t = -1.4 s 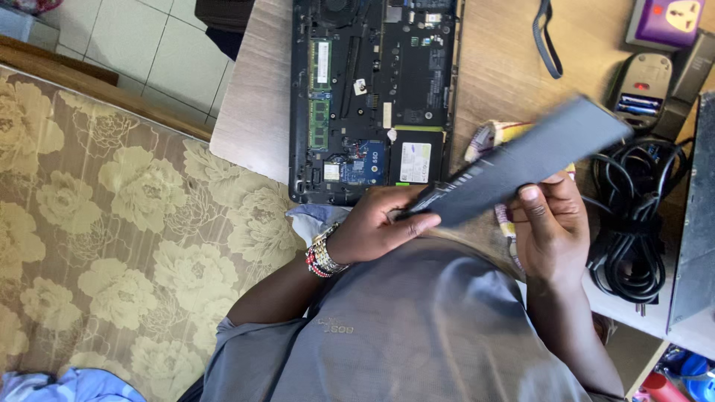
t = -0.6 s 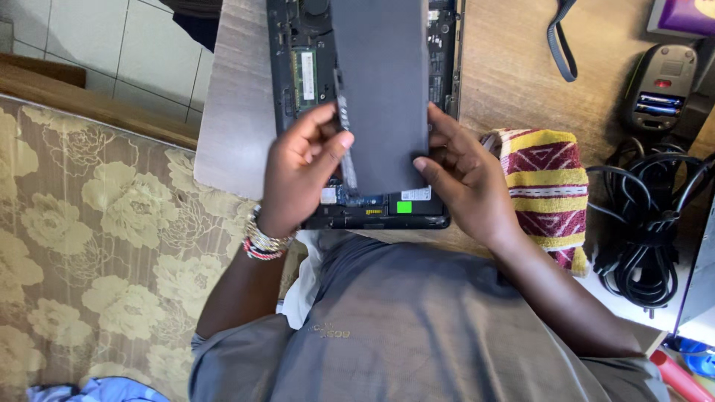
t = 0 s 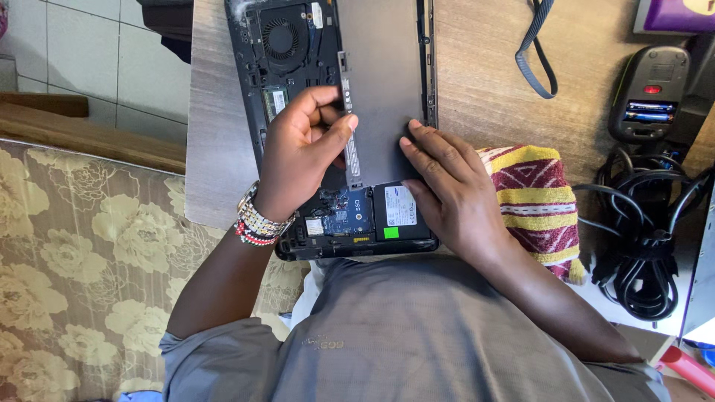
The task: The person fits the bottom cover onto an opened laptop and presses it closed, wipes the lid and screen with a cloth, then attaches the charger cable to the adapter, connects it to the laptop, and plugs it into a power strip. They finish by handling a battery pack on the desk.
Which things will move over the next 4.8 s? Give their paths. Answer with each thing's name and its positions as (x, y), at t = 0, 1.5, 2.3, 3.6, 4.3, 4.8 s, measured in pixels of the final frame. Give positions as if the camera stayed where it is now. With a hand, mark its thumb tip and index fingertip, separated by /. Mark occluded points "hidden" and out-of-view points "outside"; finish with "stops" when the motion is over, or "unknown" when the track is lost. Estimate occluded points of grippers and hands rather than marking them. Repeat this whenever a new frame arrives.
flat black laptop battery: (383, 73) (389, 71) (389, 65) (394, 66) (394, 60) (387, 66)
left hand: (352, 122)/(351, 95) (351, 135)/(344, 69) (352, 123)/(337, 78) (358, 131)/(357, 101) (361, 174)/(361, 158) (487, 214)/(476, 204)
right hand: (408, 184)/(405, 140) (415, 177)/(409, 142) (367, 205)/(359, 162) (366, 213)/(359, 172) (416, 197)/(410, 167) (476, 270)/(473, 244)

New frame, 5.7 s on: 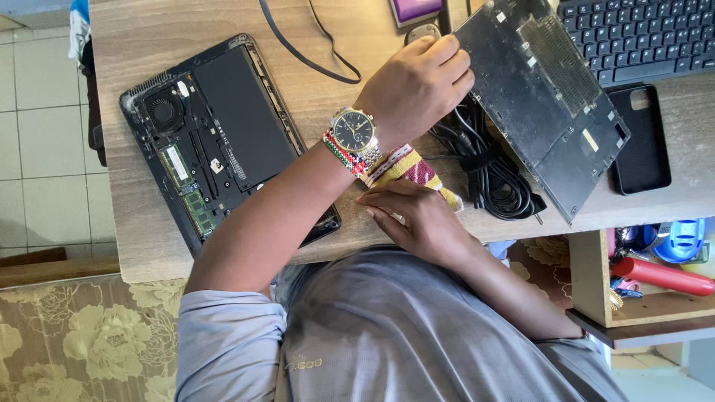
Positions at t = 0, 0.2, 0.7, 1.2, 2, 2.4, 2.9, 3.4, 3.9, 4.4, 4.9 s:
black vented laptop bottom cover: (542, 103) (537, 100) (523, 151) (373, 212) (202, 226) (226, 186) (211, 174) (209, 178) (195, 179) (190, 186) (188, 187)
left hand: (454, 83)/(458, 76) (464, 86)/(455, 83) (378, 142)/(386, 125) (284, 201)/(277, 195) (165, 280)/(152, 230) (222, 222)/(186, 199) (235, 214)/(190, 184) (255, 222)/(218, 187) (214, 211)/(158, 188) (207, 211)/(156, 190) (202, 212)/(161, 188)
right hand: (371, 214)/(362, 199) (367, 216)/(358, 201) (393, 184)/(363, 193) (378, 206)/(324, 235) (309, 163)/(308, 128) (300, 139)/(308, 97) (280, 126)/(290, 81) (284, 142)/(272, 100) (256, 191)/(238, 141) (255, 187)/(236, 140) (260, 176)/(243, 126)

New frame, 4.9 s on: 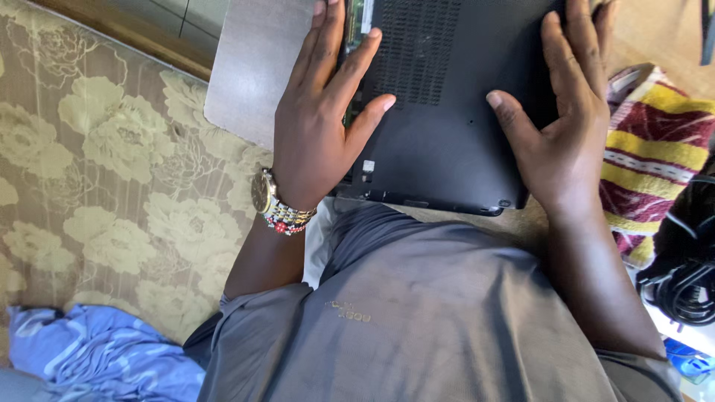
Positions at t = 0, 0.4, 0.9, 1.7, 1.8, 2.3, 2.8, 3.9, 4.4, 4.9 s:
black vented laptop bottom cover: (464, 78) (459, 83) (448, 83) (451, 83) (447, 80) (455, 64) (459, 62) (463, 53) (443, 59) (453, 52)
black HP laptop: (441, 84) (441, 84) (441, 84) (438, 84) (437, 81) (468, 62) (471, 50) (475, 65) (467, 86) (469, 83)
left hand: (393, 97)/(373, 29) (395, 109)/(369, 38) (386, 103)/(367, 37) (381, 107)/(369, 43) (383, 103)/(370, 40) (419, 35)/outside (425, 44)/outside (415, 19)/outside (367, 111)/(316, 50) (363, 92)/(336, 46)
right hand: (493, 100)/(550, 17) (496, 96)/(556, 19) (496, 101)/(543, 24) (480, 103)/(540, 18) (469, 108)/(537, 13) (528, 27)/outside (486, 47)/outside (514, 33)/outside (456, 159)/(530, 88) (456, 153)/(538, 80)

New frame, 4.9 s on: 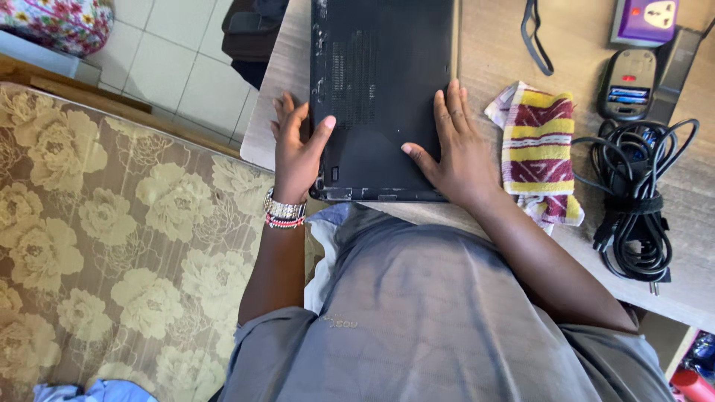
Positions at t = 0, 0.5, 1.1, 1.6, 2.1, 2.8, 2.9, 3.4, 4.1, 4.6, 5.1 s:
black vented laptop bottom cover: (385, 84) (401, 88) (405, 79) (367, 78) hidden hidden hidden hidden hidden hidden hidden
black HP laptop: (383, 84) (393, 88) (395, 79) (359, 82) (520, 52) (398, 83) (378, 93) (375, 102) (385, 91) (382, 88) (393, 87)
left hand: (332, 121)/(312, 99) (365, 149)/(328, 75) (376, 128)/(343, 52) (314, 133)/(304, 85) (355, 174)/(367, 136) (302, 106)/(327, 88) (275, 97)/(307, 79) (281, 82)/(288, 43) (334, 95)/(303, 63) (339, 92)/(304, 56) (346, 93)/(311, 52)
right hand: (405, 148)/(445, 89) (426, 130)/(454, 80) (460, 91)/(457, 69) (450, 97)/(450, 65) (659, 40)/(516, 23) (603, 54)/(504, 52) (537, 74)/(471, 76) (442, 105)/(430, 101) (444, 106)/(436, 103) (431, 123)/(454, 92) (449, 155)/(463, 113)

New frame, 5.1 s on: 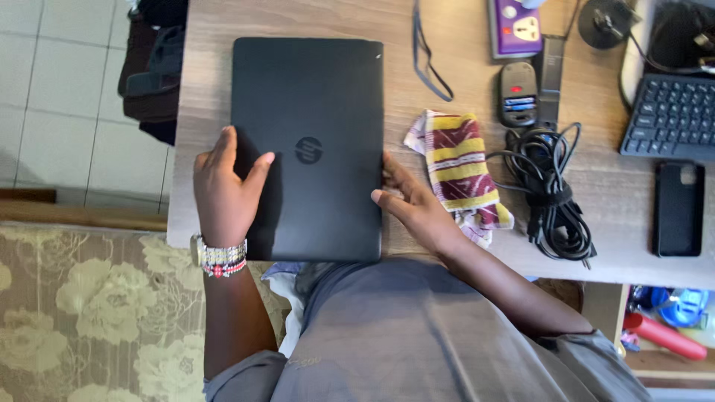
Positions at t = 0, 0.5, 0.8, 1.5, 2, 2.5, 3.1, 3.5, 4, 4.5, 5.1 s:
black HP laptop: (308, 150) (313, 152) (312, 155) (325, 148) (325, 148) (324, 145) (321, 142) (317, 141) (313, 149) (311, 152) (308, 157)
yellow and maroon patterned cloth: (458, 171) (458, 171) (458, 171) (447, 197) (298, 150) (338, 84) (155, 107) (340, 114) (323, 111) (202, 108) (322, 87)
left hand: (270, 159)/(227, 129) (270, 157)/(227, 136) (274, 157)/(231, 137) (437, 245)/(434, 174) (340, 195)/(338, 148) (384, 117)/(399, 89) (160, 100)/(150, 77) (382, 175)/(391, 153) (395, 137)/(379, 84) (194, 108)/(195, 90) (365, 101)/(346, 61)
right hand: (377, 197)/(383, 154) (397, 195)/(385, 167) (398, 213)/(401, 158) (467, 207)/(475, 198) (369, 230)/(362, 210) (372, 243)/(349, 215) (366, 239)/(344, 213) (363, 242)/(348, 216) (364, 243)/(341, 215) stops

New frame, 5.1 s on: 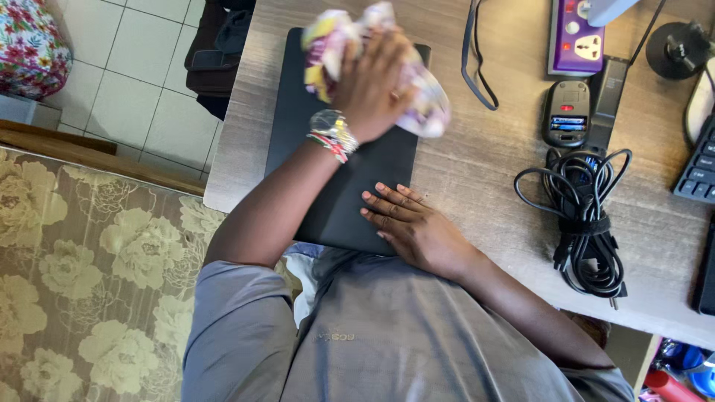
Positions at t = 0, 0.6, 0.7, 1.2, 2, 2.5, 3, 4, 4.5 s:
black HP laptop: (344, 143) (329, 149) (330, 152) (336, 149) (334, 145) (336, 148) (351, 142) (341, 129) (337, 129)
yellow and maroon patterned cloth: (371, 69) (304, 195) (259, 193) (343, 146) (193, 181) (477, 203) (509, 197) stops
left hand: (413, 91)/(401, 45) (334, 223)/(322, 177) (289, 202)/(274, 168) (378, 181)/(382, 139) (172, 169)/(178, 152) (461, 237)/(475, 205) (418, 211)/(419, 143) (393, 195)/(417, 156) (368, 231)/(353, 183)
right hand: (382, 236)/(364, 208) (392, 205)/(381, 183) (378, 224)/(373, 187) (398, 218)/(410, 155) (371, 246)/(368, 195) (473, 206)/(477, 166) (427, 218)/(421, 190) (420, 206)/(414, 182) (416, 207)/(391, 191)

